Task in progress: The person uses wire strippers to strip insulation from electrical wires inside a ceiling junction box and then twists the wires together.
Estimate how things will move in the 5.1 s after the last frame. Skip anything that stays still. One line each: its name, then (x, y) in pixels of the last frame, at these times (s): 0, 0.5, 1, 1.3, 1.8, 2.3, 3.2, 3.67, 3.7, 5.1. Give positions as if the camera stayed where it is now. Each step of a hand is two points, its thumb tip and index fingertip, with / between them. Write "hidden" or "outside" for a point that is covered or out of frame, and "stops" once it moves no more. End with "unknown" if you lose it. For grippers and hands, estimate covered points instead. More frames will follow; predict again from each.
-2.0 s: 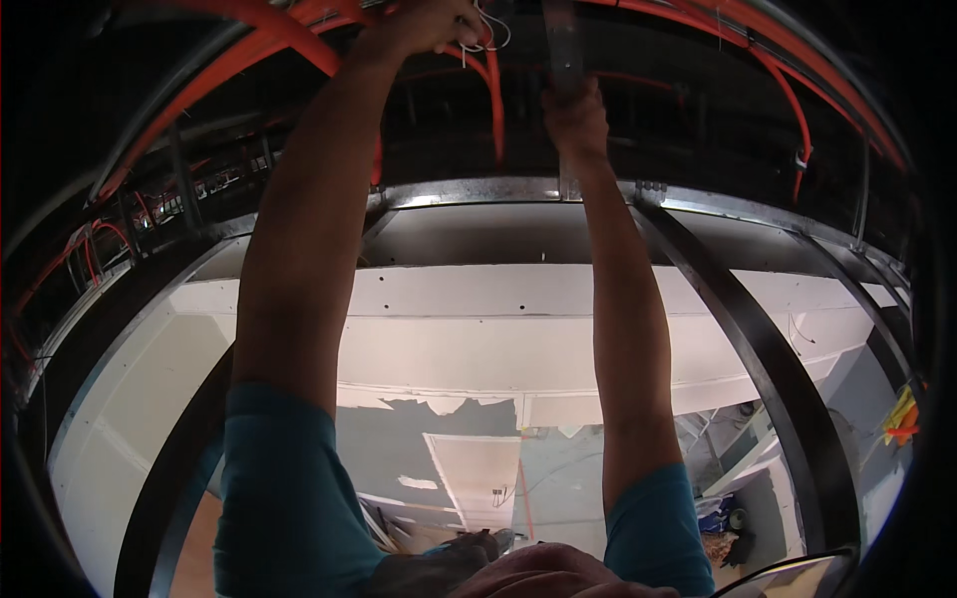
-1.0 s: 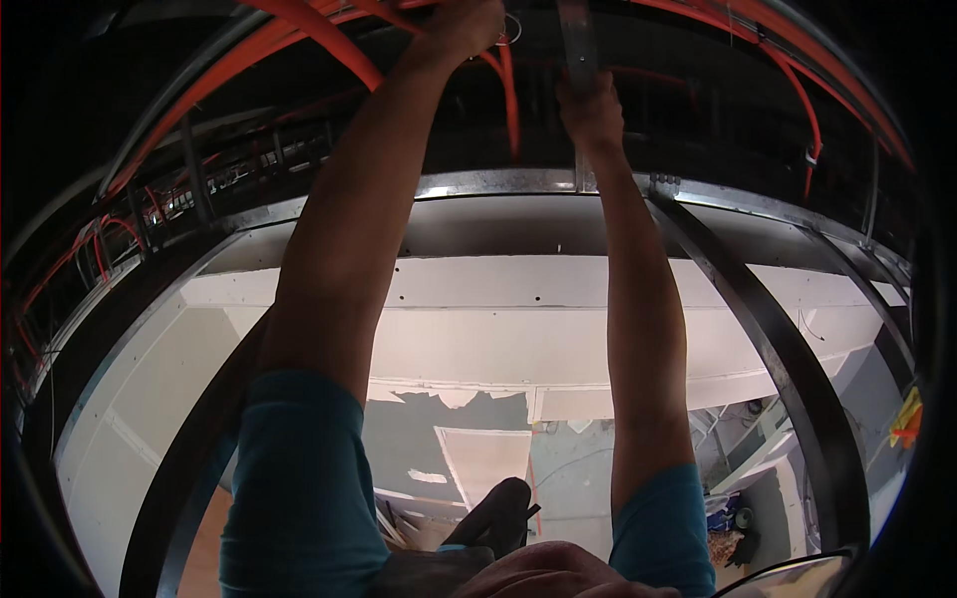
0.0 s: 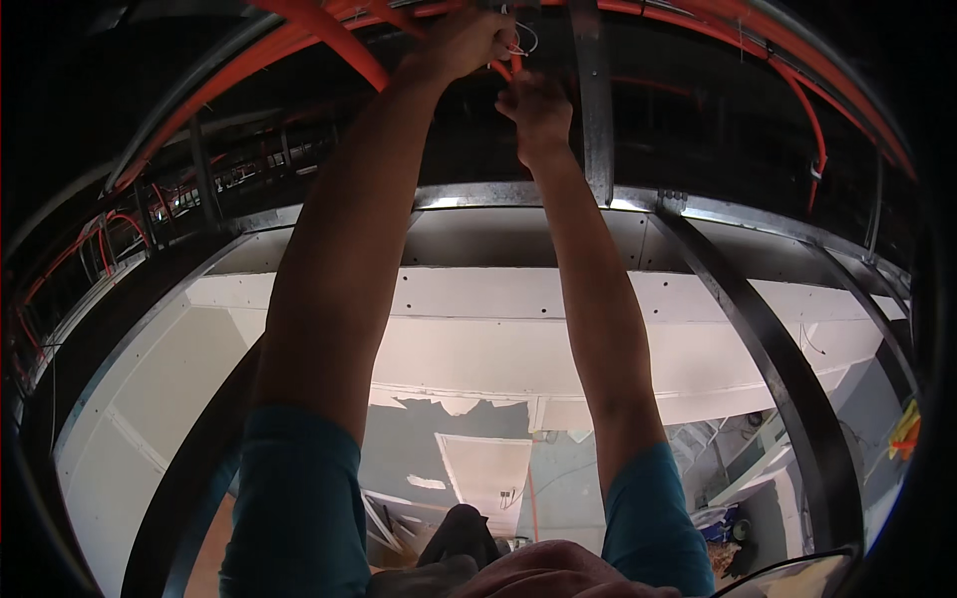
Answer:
right hand: (520, 71)/(518, 75) (531, 55)/(530, 56) (525, 57)/(527, 58) (538, 59)/(538, 52) (543, 58)/(538, 46) (540, 61)/(535, 49) (538, 38)/(544, 34) stops

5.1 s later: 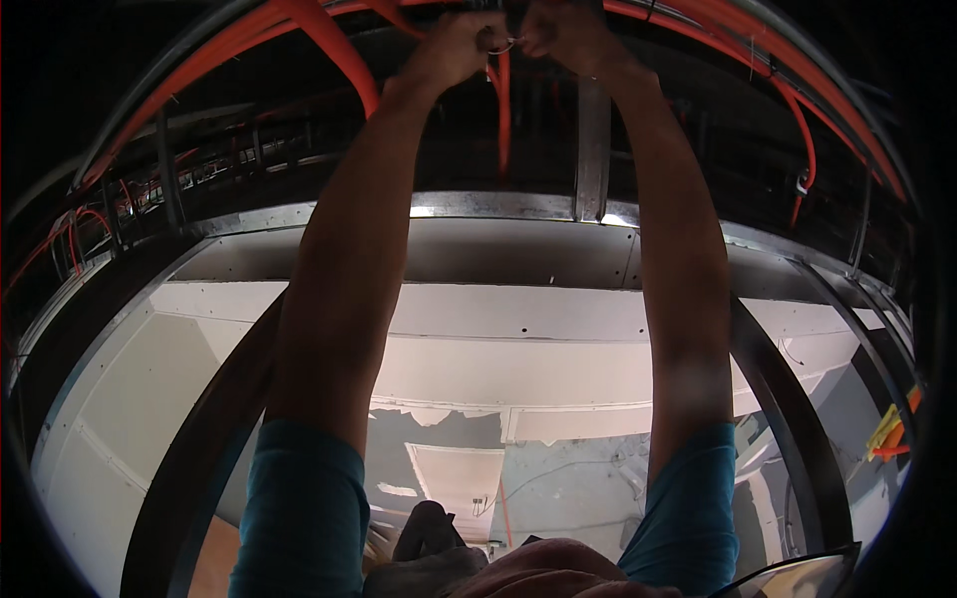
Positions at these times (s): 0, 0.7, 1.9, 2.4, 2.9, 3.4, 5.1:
white electrical wires: (505, 43) (507, 39) (513, 25) (509, 22) (507, 22) (510, 24) (517, 22)

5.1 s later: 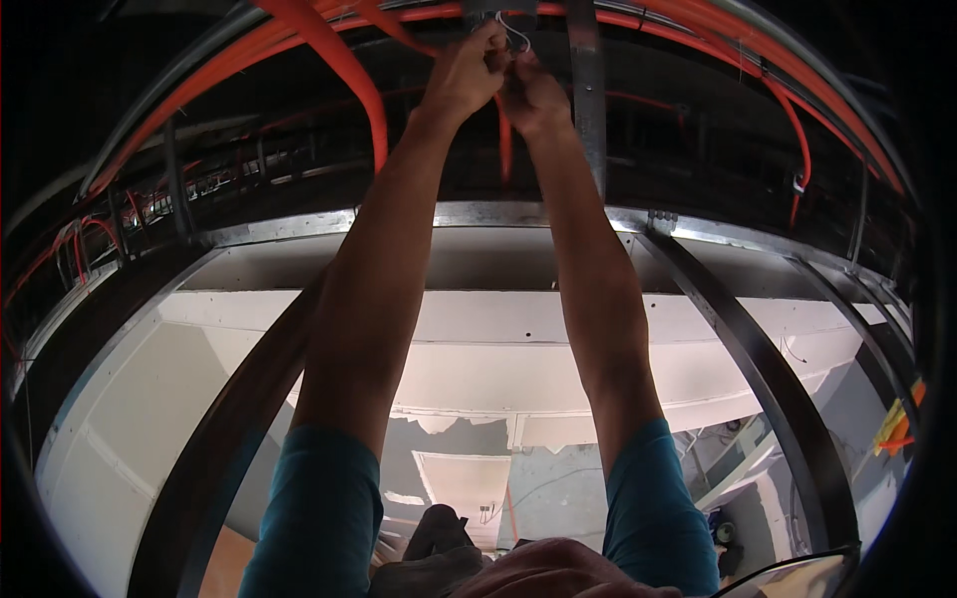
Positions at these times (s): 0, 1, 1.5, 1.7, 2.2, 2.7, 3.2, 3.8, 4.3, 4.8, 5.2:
left hand: (507, 61)/(502, 47) (489, 77)/(512, 53) (486, 69)/(504, 53) (487, 70)/(500, 55) (495, 59)/(505, 53) (498, 58)/(516, 44) (504, 51)/(499, 46) (510, 56)/(498, 51) (489, 59)/(503, 44) stops
right hand: (519, 56)/(515, 39) (523, 64)/(531, 54) (520, 67)/(528, 55) (519, 67)/(528, 53) (503, 70)/(509, 60) (510, 60)/(520, 54) (516, 56)/(514, 57) (520, 58)/(518, 64) (517, 95)/(523, 82) (539, 70)/(531, 49) (523, 62)/(519, 46)

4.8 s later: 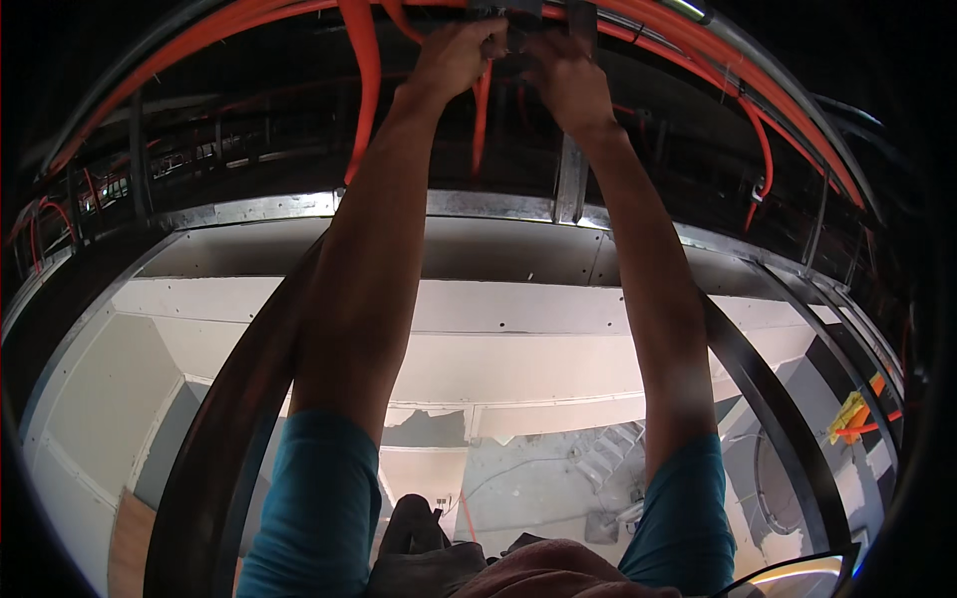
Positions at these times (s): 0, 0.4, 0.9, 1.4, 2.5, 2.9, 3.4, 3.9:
right hand: (532, 68)/(529, 47) (519, 58)/(518, 43) (522, 55)/(522, 44) (523, 80)/(534, 59) (519, 64)/(530, 58) (527, 45)/(534, 59) stops

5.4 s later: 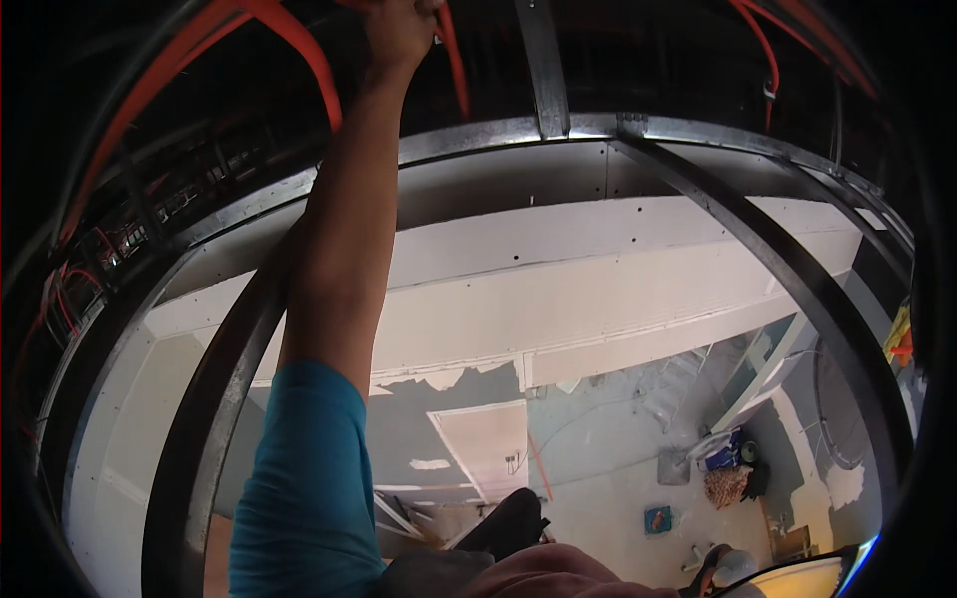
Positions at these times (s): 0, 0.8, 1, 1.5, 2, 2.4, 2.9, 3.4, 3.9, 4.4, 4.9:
red-handled wire strippers: hidden hidden hidden (621, 511) (638, 248) (574, 13) outside outside outside outside outside
right hand: (601, 557)/(604, 558) (611, 543)/(613, 541) (623, 537)/(620, 533) (641, 536)/(628, 523) (617, 292)/(610, 272) (585, 36)/(582, 23) outside outside outside outside outside

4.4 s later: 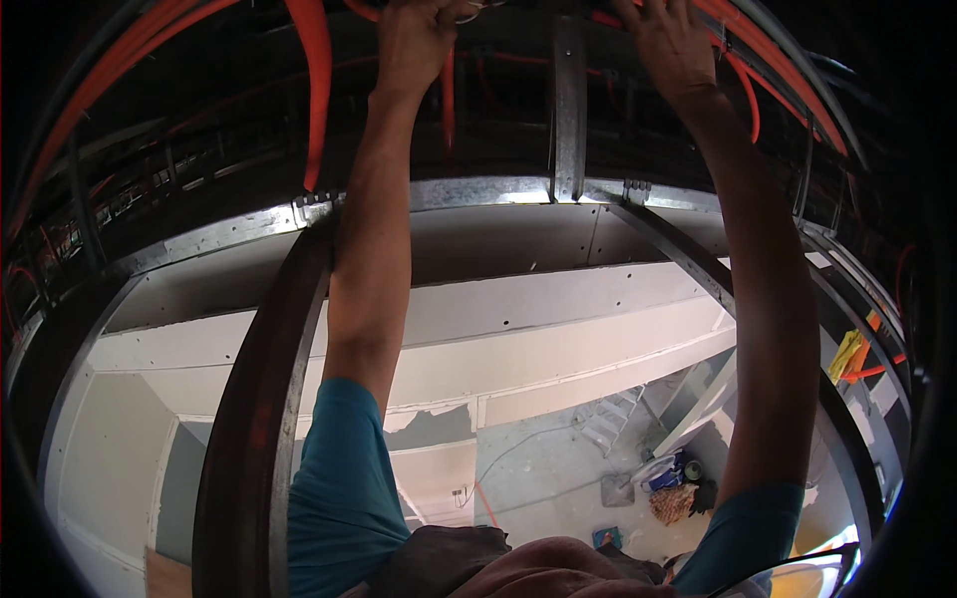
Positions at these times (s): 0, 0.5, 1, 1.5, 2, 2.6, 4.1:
white electrical wires: (468, 12) (467, 12) (463, 15) (483, 13) (471, 10) outside outside
red-handled wire strippers: (601, 12) (592, 8) (588, 5) (578, 7) (567, 10) (535, 109) (510, 64)
left hand: (455, 9)/outside (454, 9)/outside (450, 6)/(465, 1) (447, 10)/(459, 8) (464, 8)/(475, 4) (464, 2)/outside outside
right hand: (641, 13)/outside (624, 5)/outside outside outside (613, 15)/outside (519, 121)/(527, 129) (508, 74)/(520, 82)

